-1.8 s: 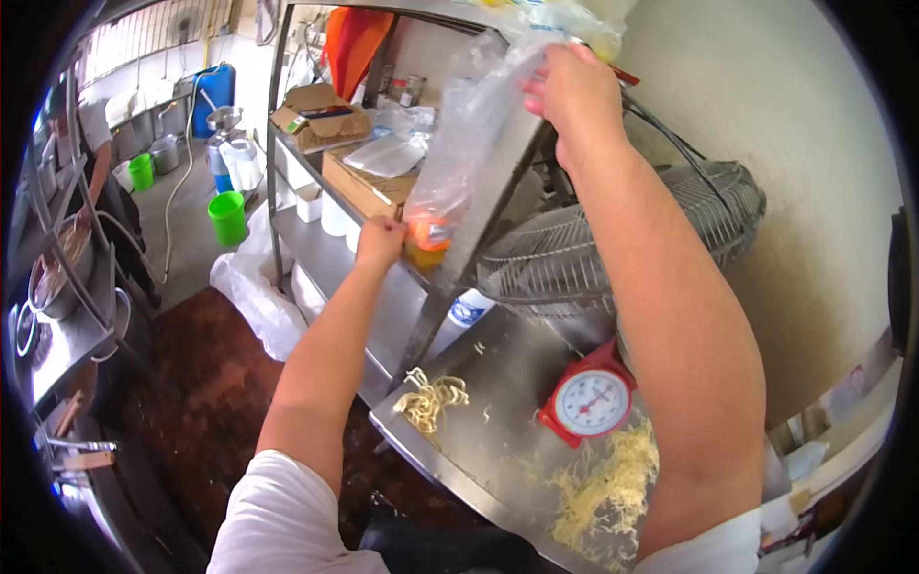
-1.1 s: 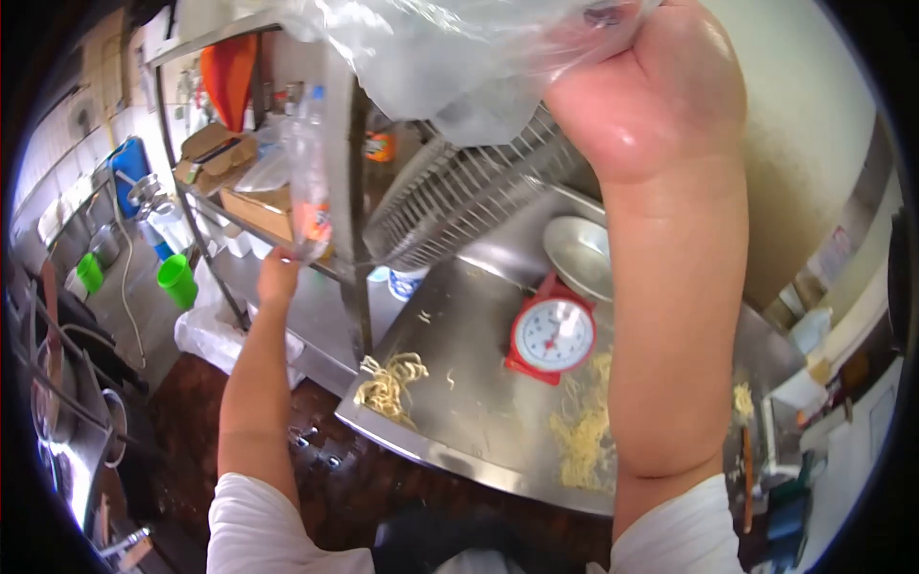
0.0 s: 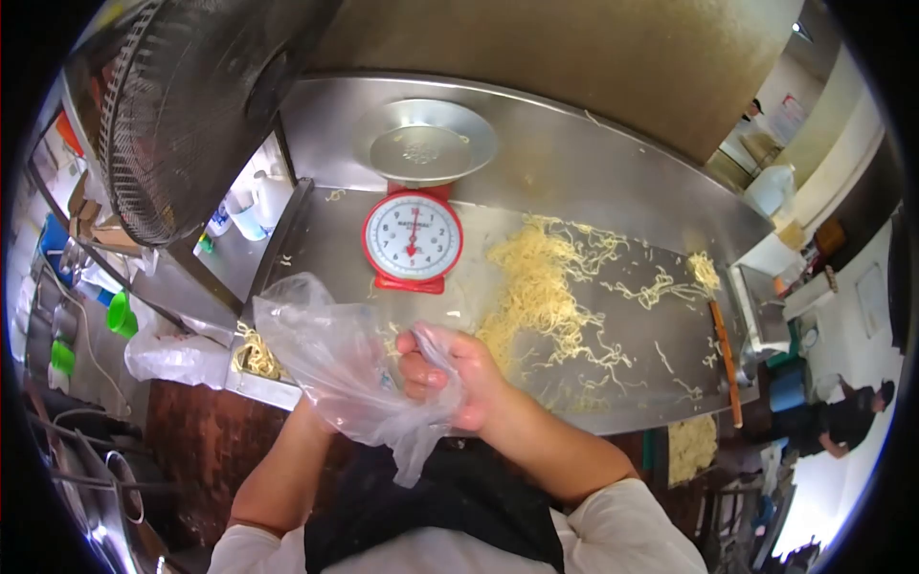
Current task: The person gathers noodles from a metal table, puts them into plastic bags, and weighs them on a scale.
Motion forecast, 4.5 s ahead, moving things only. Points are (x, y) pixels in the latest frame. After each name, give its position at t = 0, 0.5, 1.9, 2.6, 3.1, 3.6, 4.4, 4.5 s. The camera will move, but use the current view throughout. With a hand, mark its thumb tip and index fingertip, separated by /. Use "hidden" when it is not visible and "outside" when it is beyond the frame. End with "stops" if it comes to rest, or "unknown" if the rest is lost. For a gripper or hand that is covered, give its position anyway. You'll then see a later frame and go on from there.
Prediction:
clear plastic bag: (352, 373) (452, 351) (440, 373) (377, 427) (364, 468) (370, 460) (391, 439) (372, 433)
large pile of yellow noodles: (537, 284) (537, 284) (537, 284) (527, 268) (513, 272) (509, 304) (528, 323) (539, 321)
left hand: (346, 345)/(366, 341) (420, 340)/(423, 327) (400, 365)/(419, 357) (314, 423)/(311, 395) (309, 448)/(306, 451) (305, 412)/(311, 406) (349, 420)/(345, 407) (328, 399)/(330, 398)
right hand: (429, 330)/(408, 349) (531, 306)/(517, 315) (479, 372)/(478, 377) (525, 310)/(534, 257) (505, 275)/(518, 258) (523, 327)/(533, 287) (538, 309)/(534, 303) (543, 322)/(542, 308)

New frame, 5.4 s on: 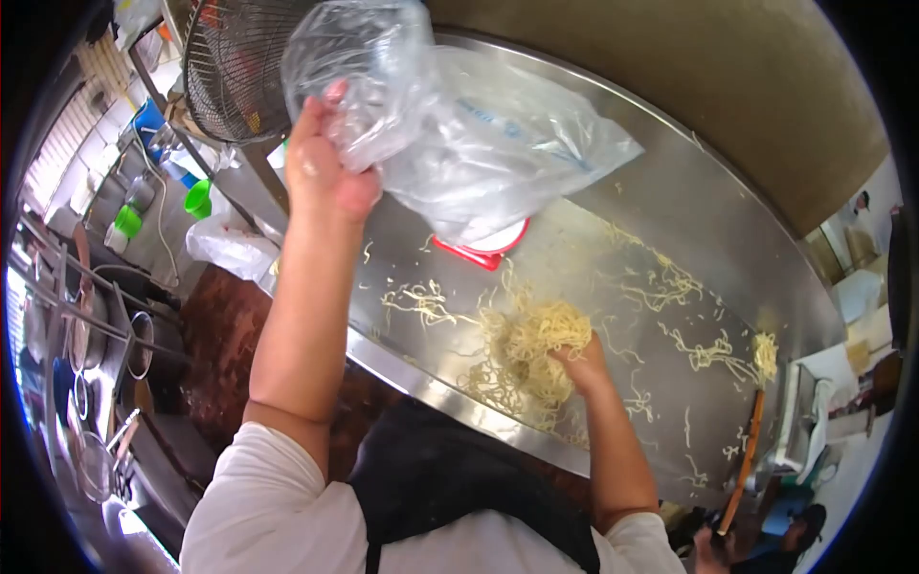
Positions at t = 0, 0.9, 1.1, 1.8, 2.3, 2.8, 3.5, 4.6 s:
clear plastic bag: (459, 129) (551, 299) (515, 306) (473, 305) (441, 277) (329, 277) (346, 329) (348, 295)
large pile of yellow noodles: (543, 342) (557, 286) (541, 291) (467, 316) (435, 290) (330, 289) (446, 318) (448, 286)
left hand: (319, 102)/(351, 82) (564, 358)/(574, 339) (503, 254)/(503, 254) (448, 261)/(455, 271) (380, 214)/(407, 220) (259, 226)/(291, 211) (249, 263)/(280, 246) (257, 226)/(289, 217)
right hand: (546, 347)/(551, 325) (557, 287)/(541, 275) (486, 313)/(487, 302) (467, 244)/(457, 231) (527, 287)/(525, 261) (591, 409)/(612, 376) (638, 343)/(641, 344) (675, 391)/(674, 389)

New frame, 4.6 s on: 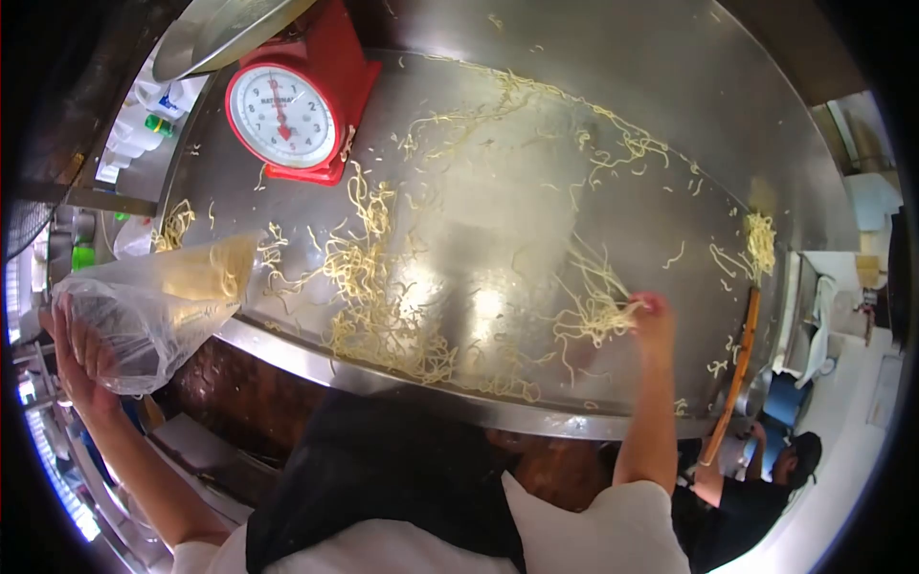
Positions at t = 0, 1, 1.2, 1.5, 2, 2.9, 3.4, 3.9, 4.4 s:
clear plastic bag: (155, 313) (144, 359) (137, 354) (132, 370) (139, 358) (99, 364) (104, 361) (97, 352) (100, 341)
large pile of yellow noodles: (205, 278) (185, 332) (179, 330) (171, 355) (176, 348) (113, 373) (123, 367) (109, 368) (118, 359)
handful of loose yellow noodles: (368, 294) (368, 294) (368, 294) (368, 294) (368, 294) (346, 312) (393, 324) (365, 327) (379, 305)
left hand: (59, 320)/(70, 294) (62, 386)/(65, 362) (61, 387)/(64, 360) (53, 417)/(54, 395) (67, 387)/(72, 380) (58, 375)/(59, 360) (60, 375)/(62, 370) (45, 348)/(48, 325) (39, 326)/(43, 303)
right hand: (634, 304)/(632, 300) (582, 279)/(579, 265) (540, 241)/(546, 233) (502, 119)/(495, 106) (587, 312)/(593, 306) (297, 269)/(325, 239) (430, 312)/(423, 283) (398, 339)/(390, 324) (381, 298)/(387, 284)

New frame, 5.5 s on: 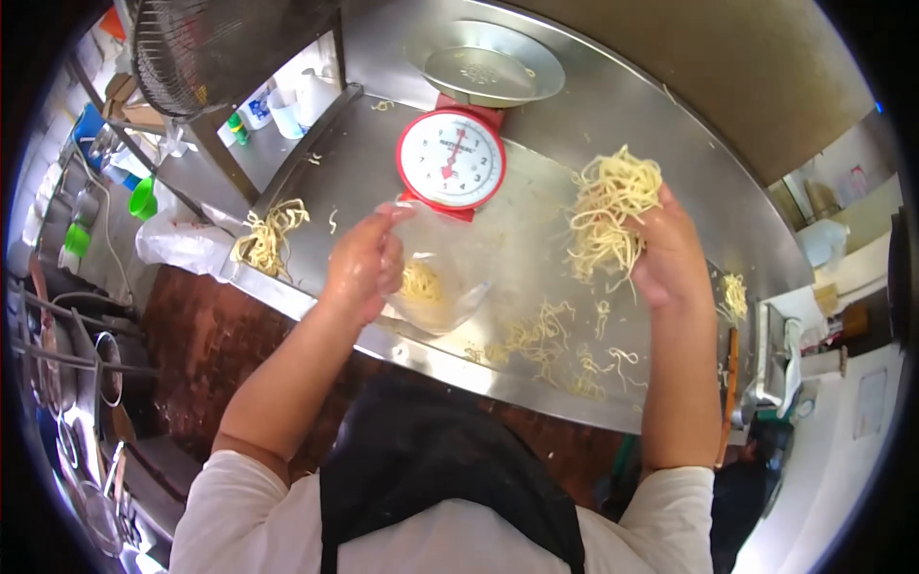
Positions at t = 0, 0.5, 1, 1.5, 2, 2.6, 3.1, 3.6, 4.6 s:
clear plastic bag: (435, 273) (425, 269) (434, 284) (394, 302) (396, 316) (395, 320) (400, 320) (419, 296) (416, 309)
large pile of yellow noodles: (418, 283) (419, 284) (421, 285) (403, 307) (416, 298) stops
handful of loose yellow noodles: (615, 212) (400, 277) hidden hidden hidden hidden hidden hidden hidden
left hand: (386, 207)/(413, 219) (361, 211)/(382, 214) (391, 220)/(412, 225) (348, 246)/(370, 248) (340, 280)/(364, 275) (332, 292)/(353, 289) (346, 284)/(370, 282) (379, 239)/(409, 256) (364, 342)/(367, 322)
right hand: (621, 211)/(615, 169) (414, 281)/(415, 272) (435, 314)/(442, 301) (600, 292)/(600, 292) (612, 266)/(615, 269) (617, 242)/(615, 243) (595, 257)/(592, 262) (632, 252)/(619, 255) (469, 346)/(458, 320)

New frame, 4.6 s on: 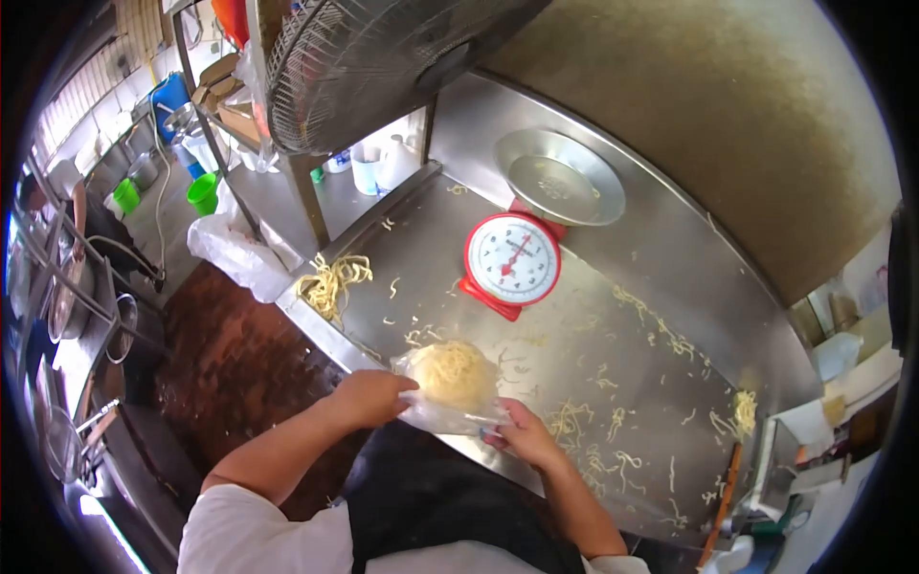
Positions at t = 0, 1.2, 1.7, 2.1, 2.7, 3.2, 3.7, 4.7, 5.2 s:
clear plastic bag: (451, 385) (644, 125) (586, 187) stops
large pile of yellow noodles: (452, 373) (624, 140) (572, 181) stops
left hand: (409, 403)/(414, 387) (332, 420)/(337, 424) (319, 434)/(318, 437) (312, 438)/(312, 441) (326, 519)/(328, 526) (342, 463)/(341, 467) (334, 550)/(337, 553) (312, 527)/(314, 537) (239, 437)/(240, 440)
right hand: (497, 427)/(491, 403) (676, 78)/(667, 67) (591, 228)/(597, 218) (708, 239)/(711, 228) (711, 220)/(712, 220) (656, 278)/(658, 267) (618, 282)/(619, 276) (532, 334)/(533, 326) (325, 281)/(359, 254)

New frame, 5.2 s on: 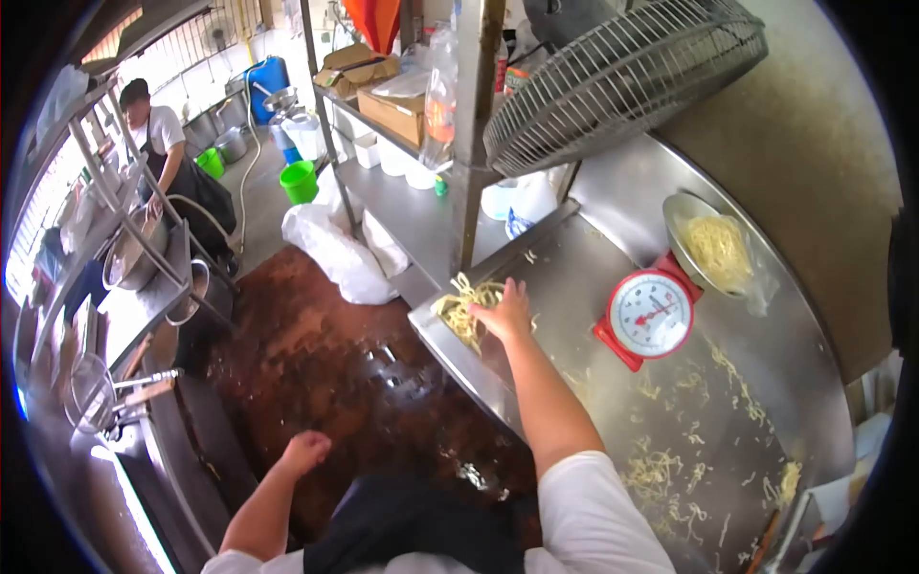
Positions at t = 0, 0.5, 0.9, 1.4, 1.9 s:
small clump of thick noodles: (468, 307) (508, 363) (571, 406) stops
left hand: (328, 446)/(328, 448) (323, 486)/(322, 492) (333, 444)/(328, 444) (337, 446)/(333, 449) (332, 461)/(326, 466)
right hand: (474, 306)/(509, 284) (528, 378)/(536, 372) (566, 377)/(585, 360) (586, 245)/(606, 249) (524, 258)/(537, 247)

